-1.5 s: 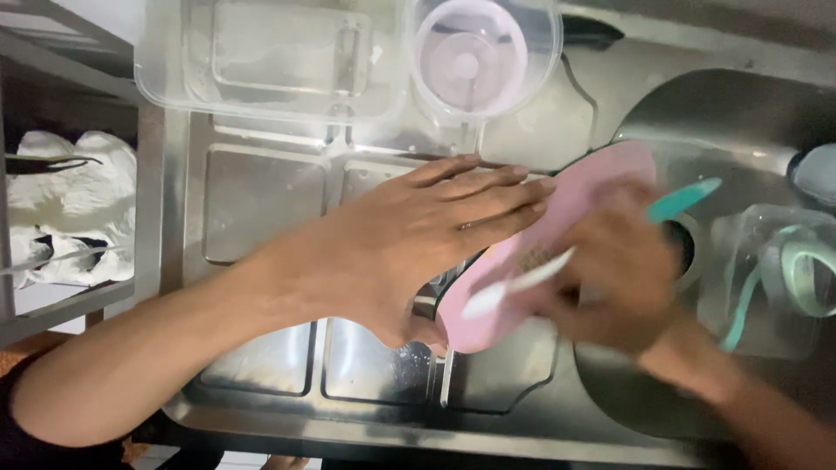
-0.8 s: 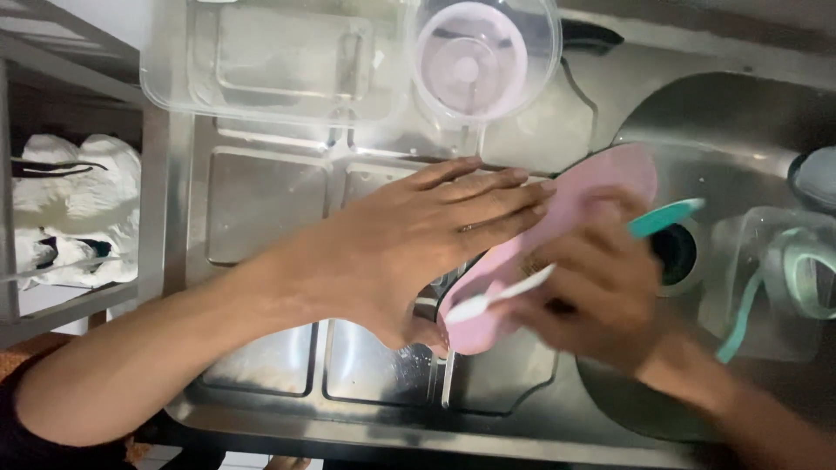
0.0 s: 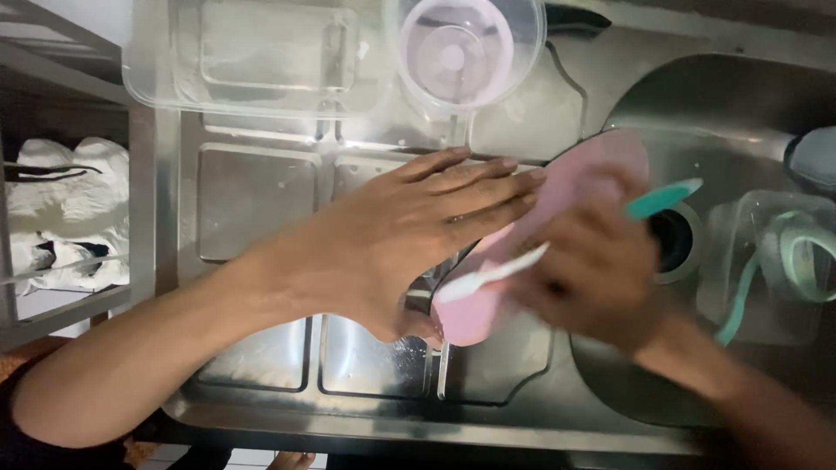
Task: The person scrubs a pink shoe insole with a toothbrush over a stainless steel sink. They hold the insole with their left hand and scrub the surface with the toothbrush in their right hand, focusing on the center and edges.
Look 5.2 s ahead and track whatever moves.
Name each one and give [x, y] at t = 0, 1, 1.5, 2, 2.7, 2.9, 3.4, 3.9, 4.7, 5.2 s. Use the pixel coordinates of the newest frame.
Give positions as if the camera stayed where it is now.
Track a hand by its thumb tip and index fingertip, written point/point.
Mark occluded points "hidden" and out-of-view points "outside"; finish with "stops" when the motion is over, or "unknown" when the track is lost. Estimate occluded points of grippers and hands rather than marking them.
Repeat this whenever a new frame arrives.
pink shoe insole: [538, 231] [553, 237] [556, 238] [522, 246] [515, 255] [519, 254] stops
teal and white toothbrush: [571, 239] [668, 173] [743, 122] [644, 191] [649, 212] [639, 212] [645, 203] [614, 206] [623, 210] [616, 266]
left hand: [439, 351]/[526, 208] [489, 338]/[540, 191] [475, 334]/[536, 171] [485, 331]/[547, 156] [473, 298]/[530, 166] [482, 298]/[528, 168] [482, 299]/[524, 163] [481, 298]/[526, 166] [478, 295]/[523, 166] [483, 291]/[520, 166]
right hand: [504, 266]/[537, 274] [586, 194]/[637, 205] [685, 111]/[705, 143] [661, 234]/[593, 224] [624, 219]/[611, 203] [604, 222]/[600, 209] [609, 221]/[616, 222] [585, 216]/[578, 195] [590, 221]/[583, 201] [552, 305]/[567, 269]

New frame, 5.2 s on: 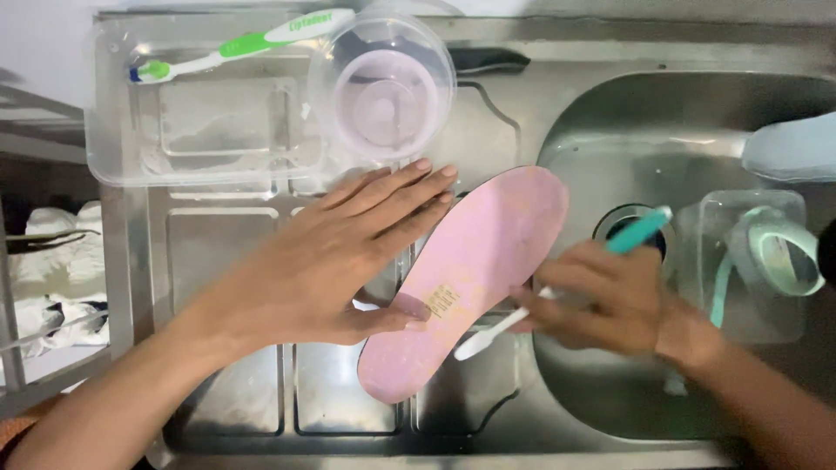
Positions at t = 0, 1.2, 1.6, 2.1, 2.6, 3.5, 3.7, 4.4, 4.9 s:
teal and white toothbrush: [566, 283] [556, 273] [577, 248] [599, 223] [549, 271] [626, 202] [569, 252] [601, 230] [570, 261]
left hand: [430, 323]/[453, 200] [416, 343]/[467, 218] [423, 341]/[468, 217] stops
right hand: [512, 326]/[517, 291] [525, 300]/[518, 294] [552, 267]/[537, 270] [565, 244]/[565, 221] [513, 302]/[508, 279] [599, 214]/[597, 194] [539, 284]/[532, 255] [565, 250]/[563, 230] [518, 300]/[522, 265]

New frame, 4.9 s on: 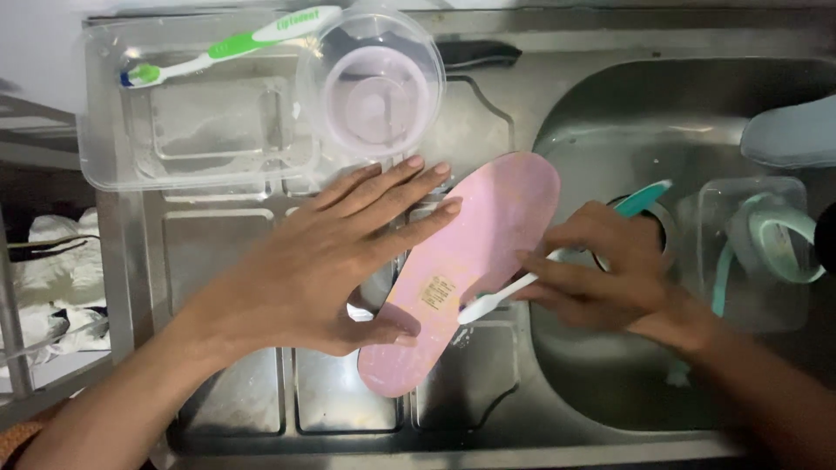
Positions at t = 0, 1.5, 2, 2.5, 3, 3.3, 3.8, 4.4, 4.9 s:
pink shoe insole: [460, 269] [453, 270] [452, 269] [455, 274] [464, 238] [469, 236] [467, 242] [462, 252] [448, 265]
teal and white toothbrush: [566, 253] [559, 223] [561, 226] [646, 226] [613, 218] [587, 244] [638, 211] [616, 230] [633, 213]
left hand: [421, 335]/[459, 207] [417, 337]/[458, 211] [418, 339]/[455, 212] [422, 339]/[460, 206] [422, 312]/[461, 200] [458, 283]/[460, 197] [454, 294]/[461, 203] [445, 304]/[460, 212] [403, 310]/[448, 207]
right hand: [515, 294]/[518, 259] [531, 242]/[517, 217] [514, 255]/[514, 228] [622, 222]/[622, 214] [576, 238]/[578, 217] [535, 272]/[549, 252] [586, 222]/[600, 210] [552, 258]/[578, 231] [579, 243]/[599, 223]

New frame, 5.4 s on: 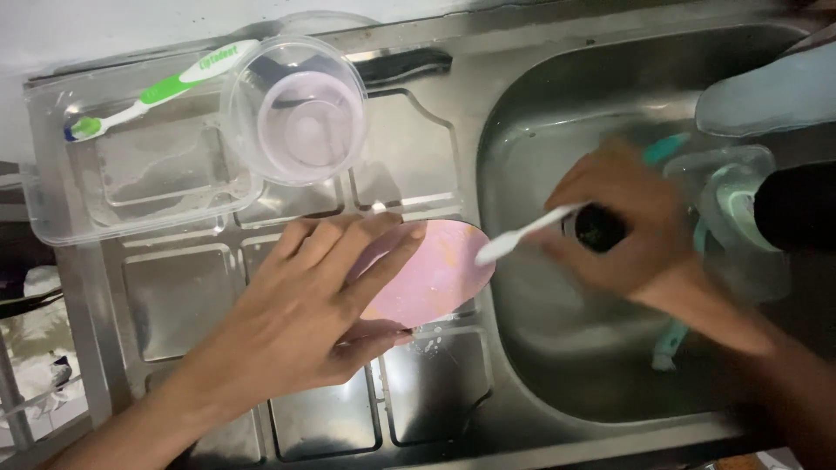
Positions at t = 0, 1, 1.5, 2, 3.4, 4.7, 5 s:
pink shoe insole: [400, 283] [401, 284] [407, 299] [406, 299] [410, 272] [432, 294] [432, 287]
teal and white toothbrush: [584, 201] [551, 234] [578, 191] [580, 210] [520, 254] [542, 217] [529, 258]
left hand: [414, 331]/[414, 236] [409, 333]/[409, 239] [415, 347]/[412, 253] [415, 348]/[413, 251] [370, 327]/[394, 220] [428, 409]/[423, 234] [416, 365]/[419, 233]
right hand: [524, 239]/[548, 216] [496, 282]/[524, 256] [524, 219]/[545, 200] [527, 241]/[548, 230] [465, 294]/[479, 268] [497, 242]/[499, 237] [470, 315]/[495, 284]

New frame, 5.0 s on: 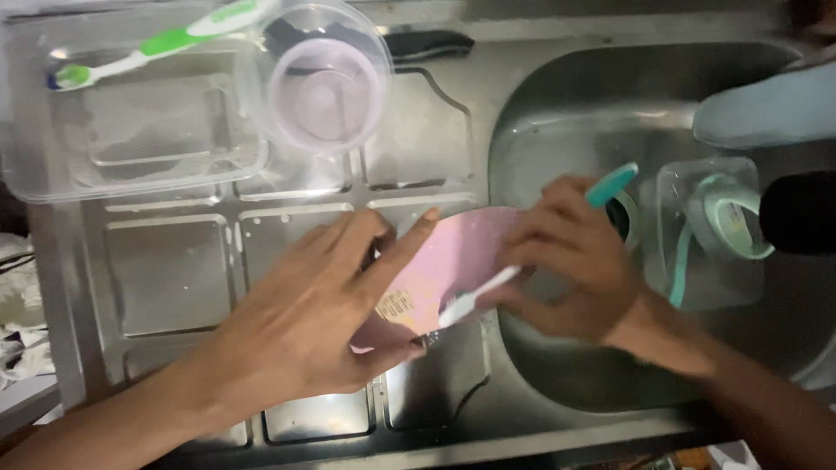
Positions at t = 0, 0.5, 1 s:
teal and white toothbrush: [541, 249] [560, 220] [601, 172]
left hand: [419, 352]/[434, 218] [411, 315]/[415, 200] [409, 317]/[409, 206]
right hand: [478, 302]/[504, 273] [504, 252]/[521, 237] [545, 188]/[557, 184]

